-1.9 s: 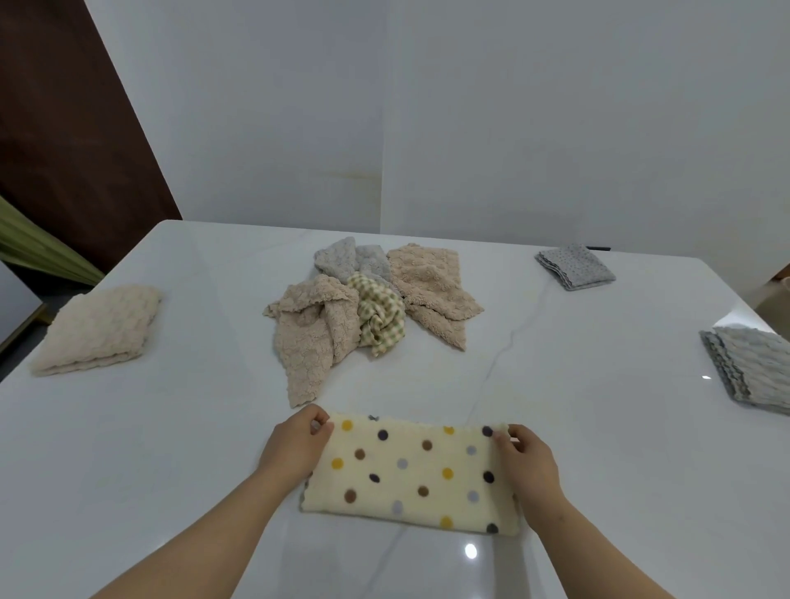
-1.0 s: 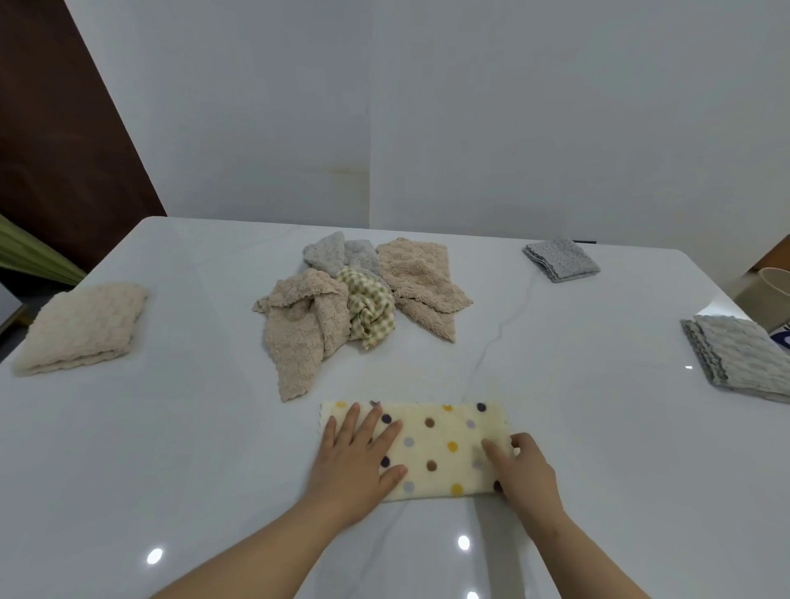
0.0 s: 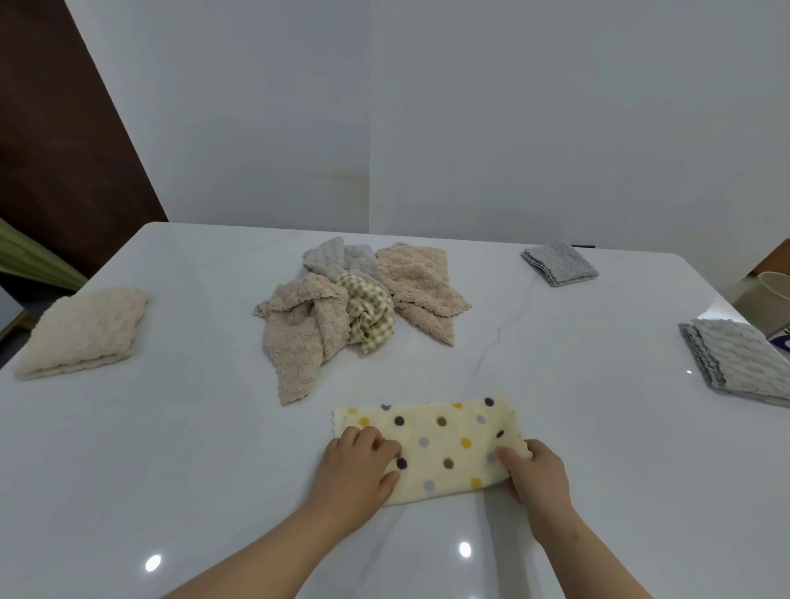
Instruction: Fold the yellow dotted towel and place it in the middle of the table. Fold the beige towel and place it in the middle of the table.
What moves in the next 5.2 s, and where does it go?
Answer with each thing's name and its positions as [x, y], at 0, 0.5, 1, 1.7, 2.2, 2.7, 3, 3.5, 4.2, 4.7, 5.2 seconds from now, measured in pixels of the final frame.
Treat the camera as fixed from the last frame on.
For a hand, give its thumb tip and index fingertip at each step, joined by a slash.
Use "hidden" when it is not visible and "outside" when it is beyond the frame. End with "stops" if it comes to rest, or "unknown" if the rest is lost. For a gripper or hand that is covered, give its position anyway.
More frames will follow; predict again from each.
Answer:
yellow dotted towel: [428, 451] [409, 452] [383, 447] [383, 455] [403, 447] [476, 399] [495, 354] [479, 300] [444, 259] stops
beige textured towel: [420, 288] [420, 288] [420, 288] [420, 288] [420, 288] [420, 288] [420, 288] [384, 274] [368, 269] [374, 284] [376, 357]
left hand: [399, 483]/[399, 480] [357, 438]/[366, 440] [344, 405]/[361, 430] [370, 465]/[362, 439] [381, 449]/[387, 407] [414, 372]/[431, 362] [446, 307]/[449, 288] [401, 301]/[402, 296] [387, 289]/[386, 283] [385, 304]/[388, 306] [369, 370]/[378, 365]
right hand: [497, 454]/[501, 460] [455, 414]/[454, 413] [376, 453]/[374, 448] [385, 474]/[398, 462] [411, 456]/[408, 453] [453, 395]/[461, 379] [478, 342]/[479, 363] [464, 298]/[461, 306] [429, 265]/[429, 265] [427, 319]/[420, 317] [417, 389]/[409, 375]

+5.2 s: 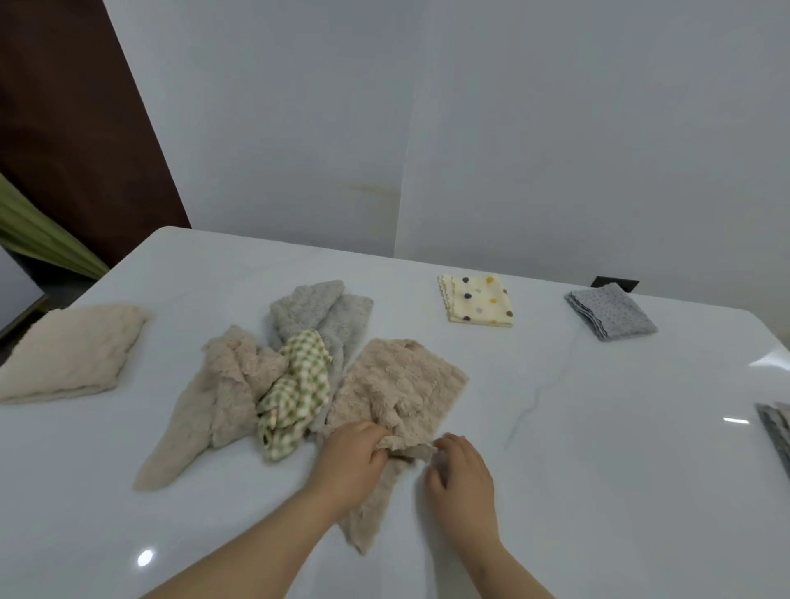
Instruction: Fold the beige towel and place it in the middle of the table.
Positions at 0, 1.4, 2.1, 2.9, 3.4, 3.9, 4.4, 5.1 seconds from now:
beige textured towel: [393, 417] [467, 588] [446, 503] [445, 496] [453, 497] [453, 497] [454, 497] [445, 519]
left hand: [383, 435]/[394, 427] [417, 482]/[428, 486] [385, 382]/[386, 396] [395, 474]/[409, 443] [385, 566]/[403, 531] outside/[390, 571] [331, 542]/[357, 515] [340, 505]/[345, 503]
right hand: [437, 464]/[429, 442] [522, 572]/[528, 585] [508, 433]/[506, 418] [488, 453]/[482, 427] [490, 582]/[485, 550] outside outside/[530, 589] [545, 559]/[547, 574]

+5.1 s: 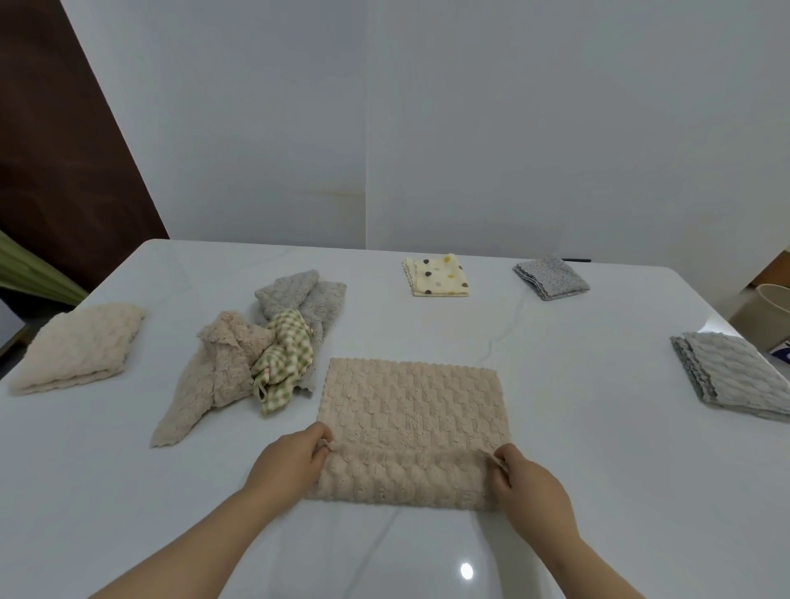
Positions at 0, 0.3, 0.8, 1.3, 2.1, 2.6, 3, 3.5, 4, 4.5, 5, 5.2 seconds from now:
beige textured towel: [412, 435] [412, 442] [412, 465] [414, 461] [414, 453] [417, 454] [416, 460] [441, 463] [440, 463] [395, 459] [370, 453] [368, 453]
left hand: [327, 436]/[331, 437] [334, 419]/[339, 418] [332, 436]/[335, 442] [335, 404]/[337, 406] [335, 387]/[332, 395] [388, 444]/[388, 426] [398, 460]/[381, 466] [435, 480]/[414, 424] [415, 443]/[416, 410] [357, 423]/[366, 427] [333, 420]/[350, 435] [327, 412]/[351, 436]
right hand: [492, 454]/[495, 466] [501, 448]/[498, 462] [498, 460]/[496, 476] [503, 434]/[508, 445] [495, 406]/[489, 413] [485, 433]/[513, 435] [491, 463]/[521, 480] [530, 456]/[539, 472] [517, 450]/[516, 445] [429, 417]/[424, 405] [359, 443]/[354, 425] [343, 444]/[344, 434]

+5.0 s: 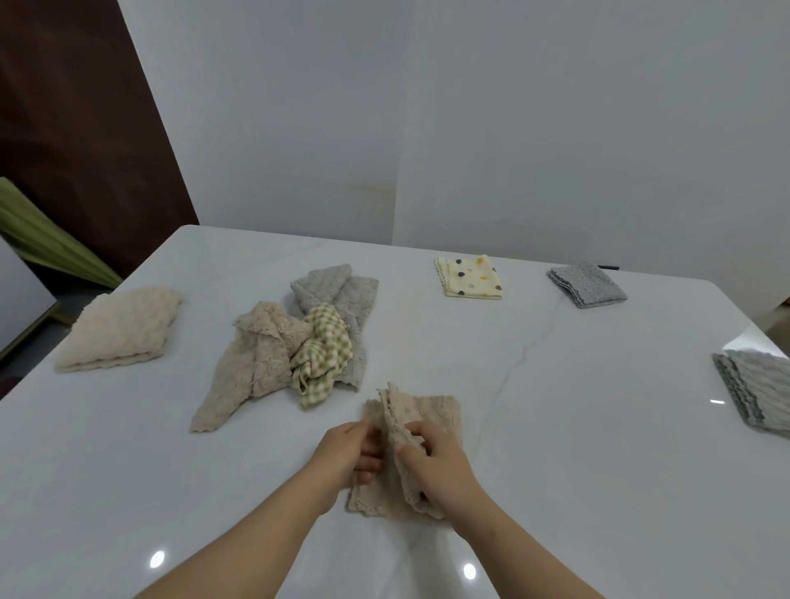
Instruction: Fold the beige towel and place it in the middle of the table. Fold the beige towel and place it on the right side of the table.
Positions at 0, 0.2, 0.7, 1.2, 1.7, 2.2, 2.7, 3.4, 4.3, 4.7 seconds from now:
beige textured towel: [409, 455] [407, 454] [407, 456] [409, 458] [406, 456] [406, 362] [388, 269] [344, 259] stops
beige textured towel: [253, 358] [253, 358] [253, 358] [253, 358] [253, 358] [253, 358] [253, 358] [253, 358] [263, 381] [278, 405]
left hand: [371, 419]/[387, 434] [365, 410]/[388, 436] [371, 428]/[364, 398] [393, 456]/[379, 457] [394, 454]/[362, 425] [387, 342]/[365, 335] [361, 278]/[364, 261] [316, 259]/[315, 252] [279, 375]/[272, 345] [256, 369]/[256, 351]
right hand: [400, 444]/[393, 426] [384, 444]/[383, 433] [436, 431]/[426, 411] [425, 449]/[433, 411] [421, 452]/[462, 437] [426, 348]/[427, 357] [413, 270]/[420, 263] [368, 265]/[374, 256] [323, 388]/[330, 374] [316, 415]/[323, 390]

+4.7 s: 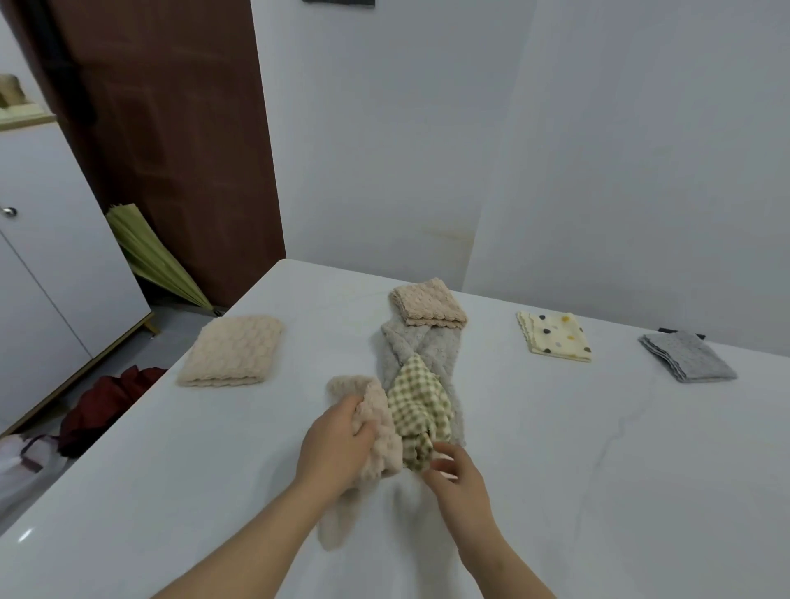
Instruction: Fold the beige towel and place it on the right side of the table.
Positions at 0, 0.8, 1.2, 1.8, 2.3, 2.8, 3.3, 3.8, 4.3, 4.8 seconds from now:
beige textured towel: [362, 445] [562, 539] outside outside outside outside outside outside outside outside
left hand: [368, 411]/[365, 392] [670, 534]/[636, 460] [642, 560]/[604, 534] outside/[590, 554] outside/[593, 526] [572, 580]/[580, 526] outside/[581, 524] [609, 581]/[584, 566] [568, 564]/[578, 567] [572, 527]/[585, 538]
right hand: [420, 467]/[425, 440] [670, 517]/[646, 512] [715, 597]/outside outside [675, 580]/outside [677, 584]/outside [683, 586]/[679, 598] [700, 595]/outside outside [724, 575]/[723, 584]

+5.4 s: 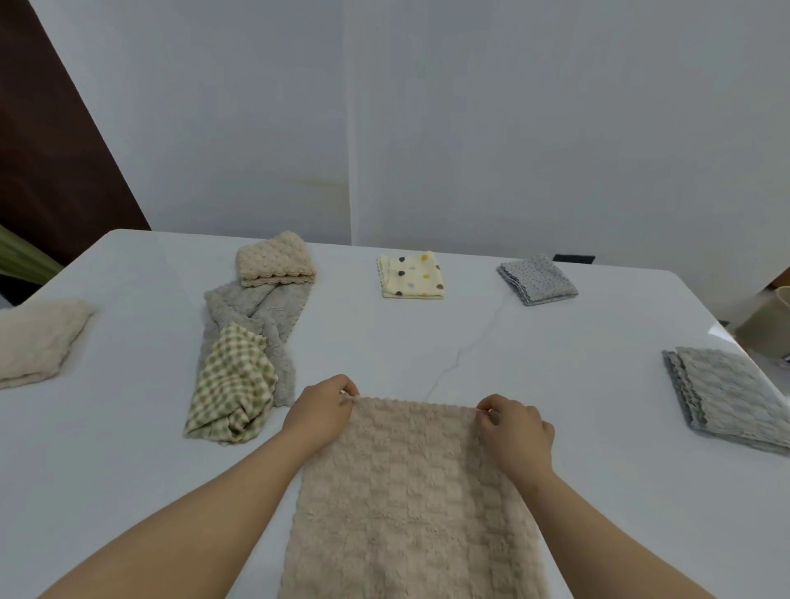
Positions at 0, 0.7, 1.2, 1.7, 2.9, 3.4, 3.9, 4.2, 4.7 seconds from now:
beige textured towel: [412, 503] [412, 483] [415, 494] [420, 498] [414, 482] [410, 515] [410, 490] [410, 477] [410, 470]
left hand: [345, 392]/[356, 394] [356, 373]/[368, 364] [387, 544]/[394, 546] outside/[377, 586] [320, 492]/[321, 506] [314, 513]/[289, 538] [316, 443]/[305, 467] [318, 416]/[315, 424] [319, 413]/[317, 425]
right hand: [492, 406]/[478, 402] [470, 402]/[468, 383] [489, 523]/[476, 510] outside/[471, 597] [511, 527]/[501, 538] [513, 534]/[513, 553] [519, 464]/[515, 472] [511, 430]/[504, 437] [509, 420]/[501, 423]

